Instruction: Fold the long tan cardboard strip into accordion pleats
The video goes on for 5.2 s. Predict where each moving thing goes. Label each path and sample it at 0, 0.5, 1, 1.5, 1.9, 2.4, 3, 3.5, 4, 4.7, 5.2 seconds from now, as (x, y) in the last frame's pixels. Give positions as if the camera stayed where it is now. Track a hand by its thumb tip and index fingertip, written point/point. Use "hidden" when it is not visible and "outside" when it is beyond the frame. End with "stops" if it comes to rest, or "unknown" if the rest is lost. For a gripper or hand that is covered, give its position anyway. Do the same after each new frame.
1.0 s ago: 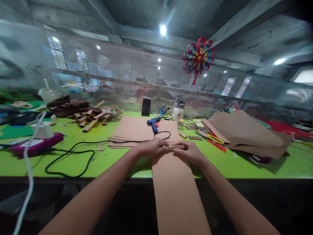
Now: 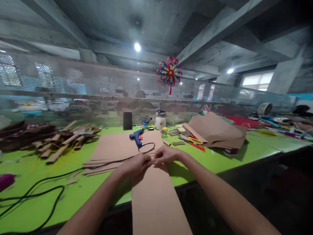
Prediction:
long tan cardboard strip: (156, 198) (154, 202) (153, 201) (153, 202) (154, 209) (154, 213) (155, 207) (157, 209) (159, 207) (165, 201) (164, 201)
left hand: (153, 163)/(150, 168) (154, 165)/(149, 168) (153, 164)/(145, 168) (153, 164)/(147, 168) (154, 164)/(151, 169) (154, 165)/(151, 169) (148, 161)/(143, 166) (150, 163)/(143, 168) (147, 162)/(142, 167) (146, 163)/(138, 167) (145, 159)/(137, 164)
right hand: (156, 168)/(156, 166) (151, 165)/(152, 166) (153, 160)/(155, 164) (153, 160)/(160, 165) (153, 165)/(155, 169) (153, 165)/(153, 168) (155, 158)/(157, 162) (155, 161)/(158, 163) (157, 158)/(160, 162) (161, 153)/(164, 156) (162, 151)/(167, 156)

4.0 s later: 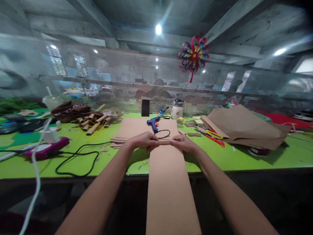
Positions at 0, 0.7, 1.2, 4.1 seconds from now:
long tan cardboard strip: (169, 183) (175, 180) (174, 179) (164, 175)
left hand: (161, 144)/(156, 148) (160, 145)/(153, 148) (159, 141)/(152, 145) (167, 137)/(161, 145)
right hand: (170, 142)/(173, 146) (175, 139)/(178, 142) (176, 137)/(181, 142) (168, 144)/(170, 150)

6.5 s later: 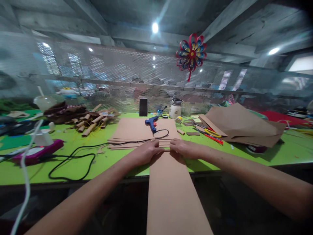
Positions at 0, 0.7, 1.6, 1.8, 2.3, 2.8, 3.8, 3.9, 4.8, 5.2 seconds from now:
long tan cardboard strip: (173, 188) (174, 183) (169, 187) (168, 186) (165, 182) (160, 183) (159, 181) (156, 178) (168, 179) (168, 177)
left hand: (162, 153)/(165, 153) (155, 150)/(156, 149) (156, 146)/(154, 149) (155, 148)/(154, 149) (156, 145)/(153, 149) (151, 146)/(152, 147) (150, 148)/(152, 147) unknown
right hand: (173, 152)/(172, 153) (176, 151)/(175, 152) (174, 150)/(175, 150) (168, 150)/(168, 149) (167, 150)/(168, 149) (165, 149)/(166, 148) (166, 150)/(167, 148) (167, 149)/(166, 148) (168, 145)/(168, 147) (170, 144)/(169, 146)

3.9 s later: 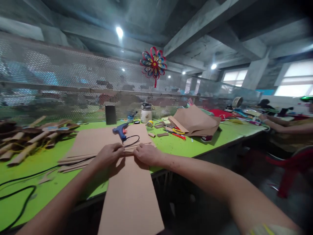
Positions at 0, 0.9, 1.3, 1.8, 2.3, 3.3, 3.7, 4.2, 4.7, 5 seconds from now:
long tan cardboard strip: (130, 189) (142, 186) (141, 185) (143, 183) (140, 184) (137, 192) (139, 192) (141, 188) (140, 187) (137, 187)
right hand: (139, 156)/(139, 155) (141, 152)/(141, 154) (142, 150)/(142, 153) (143, 150)/(142, 153) (141, 148)/(140, 147) (137, 152)/(140, 156) (137, 152)/(143, 156) (139, 149)/(142, 152) (141, 146)/(143, 150) (139, 147)/(140, 151)

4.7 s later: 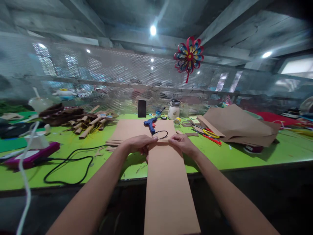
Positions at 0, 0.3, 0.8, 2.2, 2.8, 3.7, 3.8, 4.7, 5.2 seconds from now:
long tan cardboard strip: (167, 181) (164, 180) (165, 180) (163, 180) (167, 180) (161, 181) stops
left hand: (160, 139)/(152, 148) (159, 141)/(149, 145) (159, 140)/(155, 144) (161, 141)/(150, 146) (162, 144)/(153, 148) (161, 148)/(154, 151) (162, 147)/(155, 151) (160, 146)/(151, 152) (157, 148)/(153, 151)
right hand: (169, 140)/(170, 145) (168, 141)/(167, 145) (168, 140)/(168, 144) (166, 144)/(168, 148) (165, 145)/(167, 148) (163, 148)/(164, 151) (163, 148)/(164, 151) (165, 147)/(168, 151) (164, 148)/(168, 153)

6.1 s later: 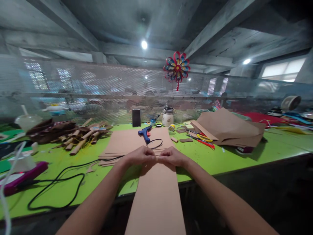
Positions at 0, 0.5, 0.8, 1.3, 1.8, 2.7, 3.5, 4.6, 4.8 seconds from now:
long tan cardboard strip: (157, 194) (160, 205) (161, 205) (160, 202) (150, 200) (157, 195) (154, 191) (147, 195) (146, 194)
left hand: (157, 160)/(153, 164) (157, 161)/(154, 163) (155, 160)/(151, 163) (146, 162)/(144, 165) (146, 159)/(149, 159) (157, 161)/(156, 164) (154, 159)/(150, 163) stops
right hand: (159, 160)/(163, 164) (161, 160)/(163, 163) (161, 159)/(164, 162) (166, 160)/(164, 160) (166, 160)/(161, 159) (159, 160)/(165, 165) (160, 156)/(165, 162) stops

